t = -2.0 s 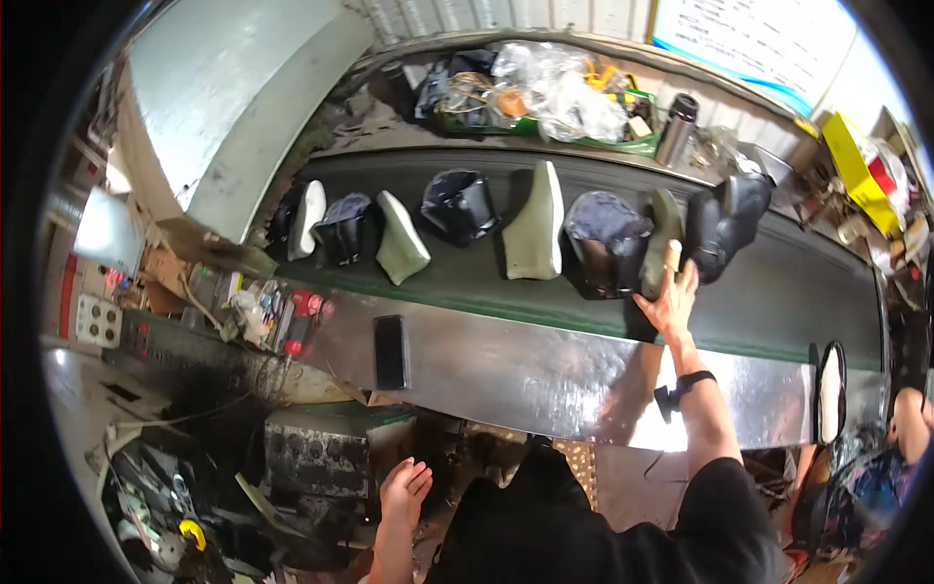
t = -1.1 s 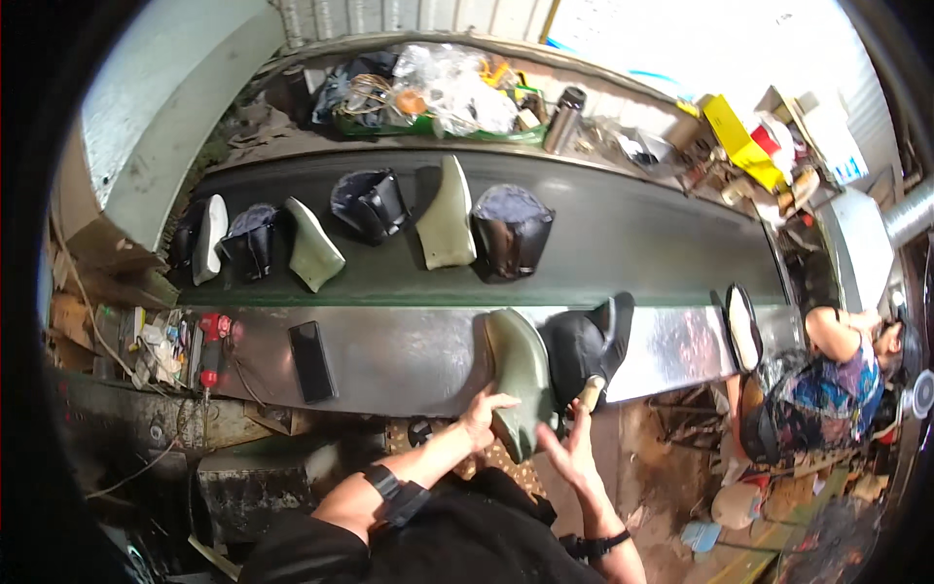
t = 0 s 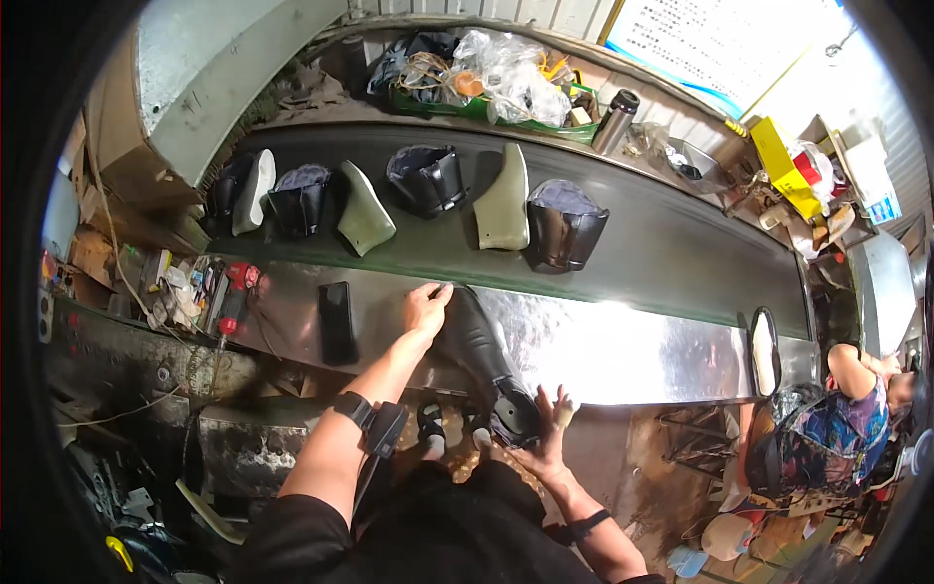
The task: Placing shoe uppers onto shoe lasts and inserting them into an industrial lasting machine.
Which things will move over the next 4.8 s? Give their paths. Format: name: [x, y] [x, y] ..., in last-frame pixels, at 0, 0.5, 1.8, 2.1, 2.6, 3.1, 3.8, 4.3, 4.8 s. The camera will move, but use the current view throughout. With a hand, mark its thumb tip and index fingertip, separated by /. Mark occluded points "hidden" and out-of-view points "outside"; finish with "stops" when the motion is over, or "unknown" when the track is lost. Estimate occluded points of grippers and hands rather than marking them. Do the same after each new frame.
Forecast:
green shoe last: [512, 415] [517, 439] [436, 507] hidden hidden hidden hidden outside [233, 566]
black leather boot upper: [482, 358] [486, 376] [299, 469] [251, 518] [204, 527] [205, 533] [200, 540] [186, 560] [182, 545]
black boot on green last: hidden hidden outside [158, 571] outside stops
left hand: [453, 288]/[442, 287] [478, 323]/[441, 312] [177, 489]/[161, 503] [190, 565]/[177, 576] outside outside outside outside/[203, 575] [189, 572]/[201, 563]
right hand: [495, 443]/[562, 392] [510, 458]/[533, 397] [326, 446]/[309, 419] [261, 512]/[248, 502] [246, 559]/[237, 547] [232, 557]/[226, 548] [207, 546]/[202, 540] [183, 540]/[180, 532] [181, 531]/[179, 518]

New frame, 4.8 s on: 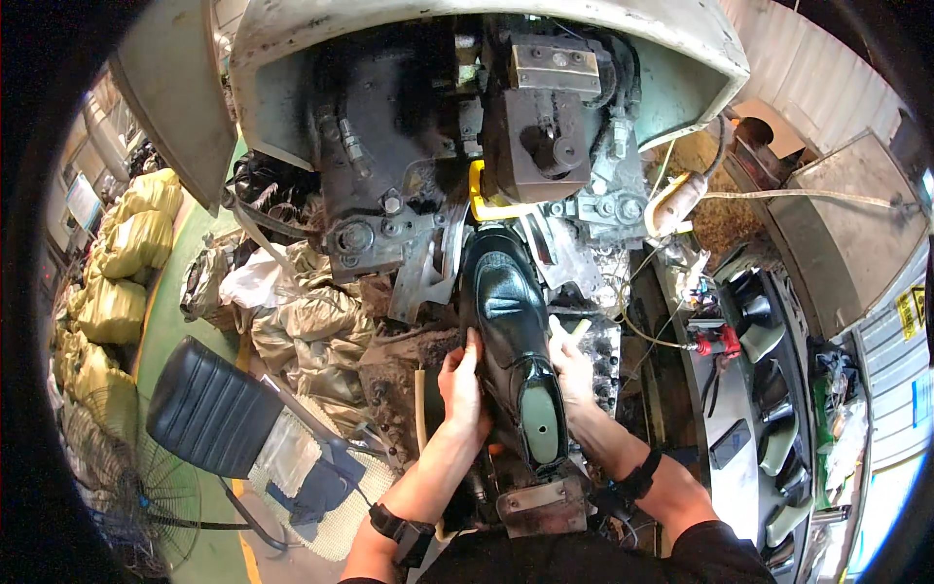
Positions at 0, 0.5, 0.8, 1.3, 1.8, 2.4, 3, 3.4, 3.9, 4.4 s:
green shoe last: [540, 420] [541, 412] [535, 425] [529, 431] [536, 430] [603, 420] [573, 429] [536, 422] [537, 423] [521, 425]
black leather boot upper: [509, 321] [510, 314] [509, 315] [507, 320] [508, 319] [530, 344] [527, 328] [506, 316] stops
left hand: [471, 330]/[480, 345] [471, 330]/[488, 334] [465, 332]/[475, 346] [461, 331]/[474, 339] [461, 323]/[484, 322] [466, 292]/[498, 291] [468, 330]/[500, 326] [469, 332]/[482, 341] [467, 336]/[486, 333] [467, 328]/[483, 327]
right hand: [552, 335]/[549, 322] [549, 336]/[540, 323] [544, 333]/[534, 320] [541, 336]/[534, 328] [543, 332]/[523, 324] [560, 348]/[541, 348] [558, 342]/[547, 330] [543, 338]/[537, 322] [546, 335]/[538, 324] [543, 325]/[533, 316]

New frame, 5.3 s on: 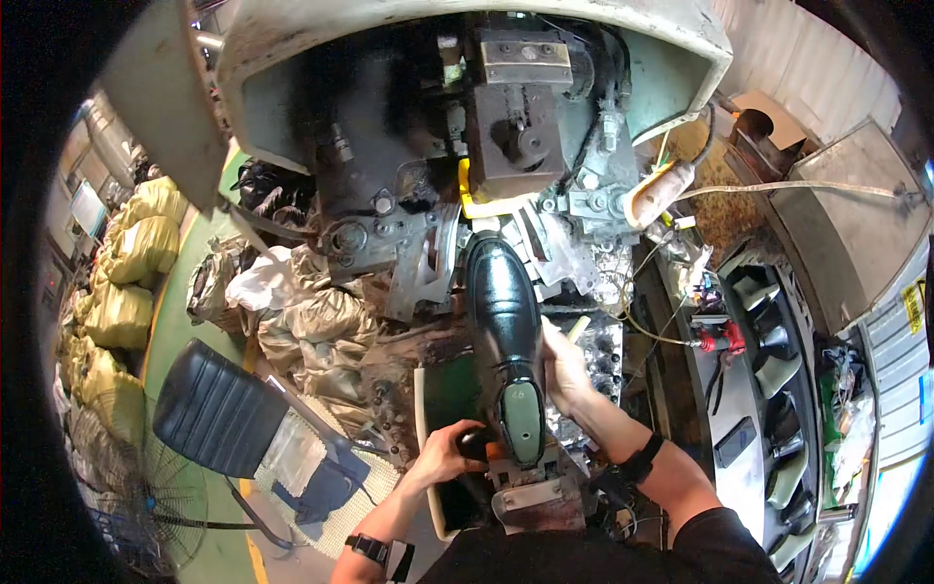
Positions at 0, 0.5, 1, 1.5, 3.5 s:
green shoe last: hidden hidden [788, 556] [788, 556] [764, 568]
black boot on green last: [474, 444] [381, 507] [683, 540] [725, 566] hidden
left hand: [486, 467]/[479, 429] [247, 462]/[260, 418] [655, 475]/[650, 420] [709, 493]/[691, 493] [742, 562]/[731, 550]
right hand: [549, 323]/[535, 327] [525, 560]/[503, 500] [681, 560]/[700, 516] [728, 579]/[732, 568] outside

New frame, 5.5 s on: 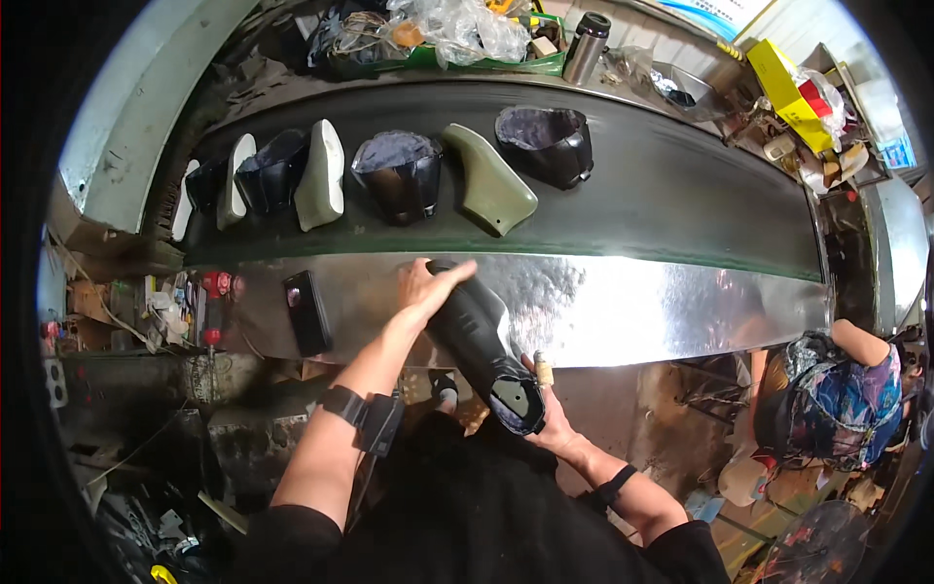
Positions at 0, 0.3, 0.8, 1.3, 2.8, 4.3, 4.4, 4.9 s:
black leather boot upper: hidden hidden hidden outside hidden [323, 581] outside outside
green shoe last: [511, 397] [510, 395] [488, 469] outside outside outside stops
black leather boot upper: [474, 339] [469, 334] [428, 394] [285, 550] [209, 582] stops
left hand: [462, 269]/[430, 264] [448, 275]/[426, 273] [388, 305]/[381, 302] [209, 510]/[208, 499] [232, 571]/[230, 560] [326, 568]/[318, 571] outside outside
right hand: [503, 425]/[533, 355] [511, 374]/[497, 364] [485, 363]/[498, 316] [314, 479]/[294, 452] [221, 533]/[219, 527] [256, 433]/[256, 395] [249, 431]/[247, 400] outside

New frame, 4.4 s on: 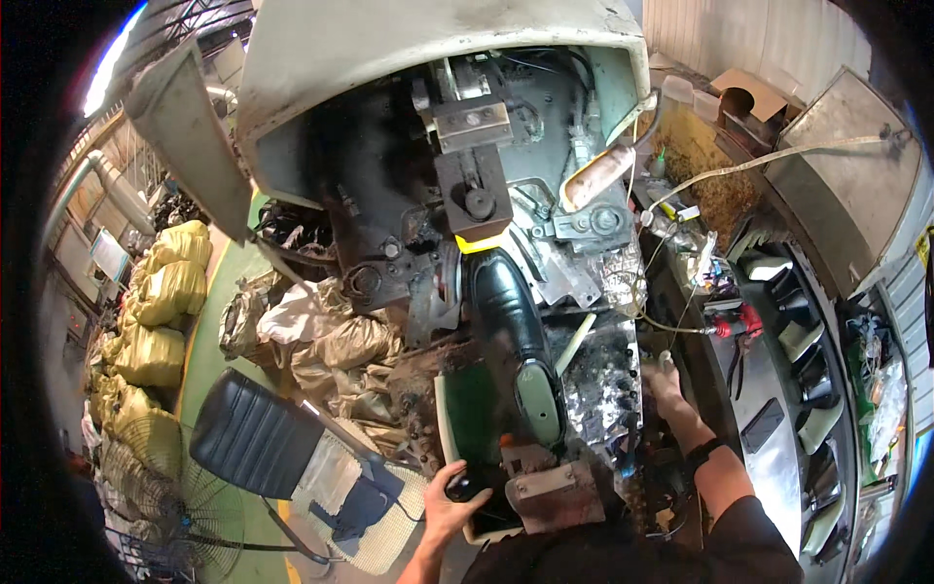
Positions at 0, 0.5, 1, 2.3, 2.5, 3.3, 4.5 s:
black leather boot upper: [466, 488] [438, 481] [670, 467] hidden hidden hidden hidden
green shoe last: [821, 535] [821, 535] [821, 535] [821, 535] [821, 535] [809, 558] [765, 529]
black leather boot upper: [841, 514] [841, 514] [841, 514] [841, 514] [851, 539] [844, 567] [794, 581]
left hand: [486, 490]/[458, 466] [334, 435]/[360, 411] [658, 381]/[664, 380] [692, 501]/[694, 484] [679, 504]/[680, 489] [713, 500]/[717, 484] [766, 540]/[762, 503]
right hand: [640, 369]/[654, 358] [568, 548]/[565, 482] [680, 565]/[759, 508] [817, 578]/outside [826, 570]/[823, 575] [780, 582]/[815, 568] outside

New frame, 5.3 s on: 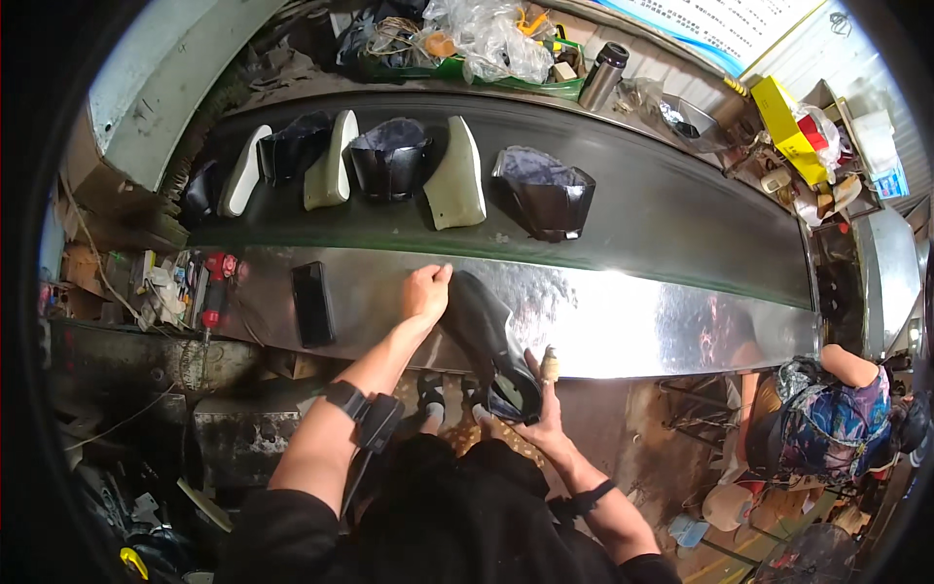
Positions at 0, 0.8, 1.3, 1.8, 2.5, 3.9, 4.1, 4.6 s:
black leather boot upper: hidden hidden hidden [165, 568] hidden hidden hidden [306, 568]
green shoe last: [508, 391] [508, 405] [451, 468] [292, 562] [217, 565] [217, 582] stops
black leather boot upper: [480, 333] [471, 347] [382, 396] [225, 523] [194, 543] [186, 547] stops
left hand: [449, 267]/[442, 274] [451, 291]/[439, 298] [308, 360]/[304, 363] [184, 560]/[181, 582] [206, 579]/[204, 564] [287, 558]/[278, 557] [317, 558]/[305, 554] [312, 566]/[300, 564]
right hand: [502, 418]/[536, 355] [500, 427]/[517, 358] [399, 377]/[398, 335] [219, 515]/[208, 493] [192, 527]/[191, 513] [188, 511]/[189, 494] [203, 451]/[198, 419] [244, 413]/[238, 388]

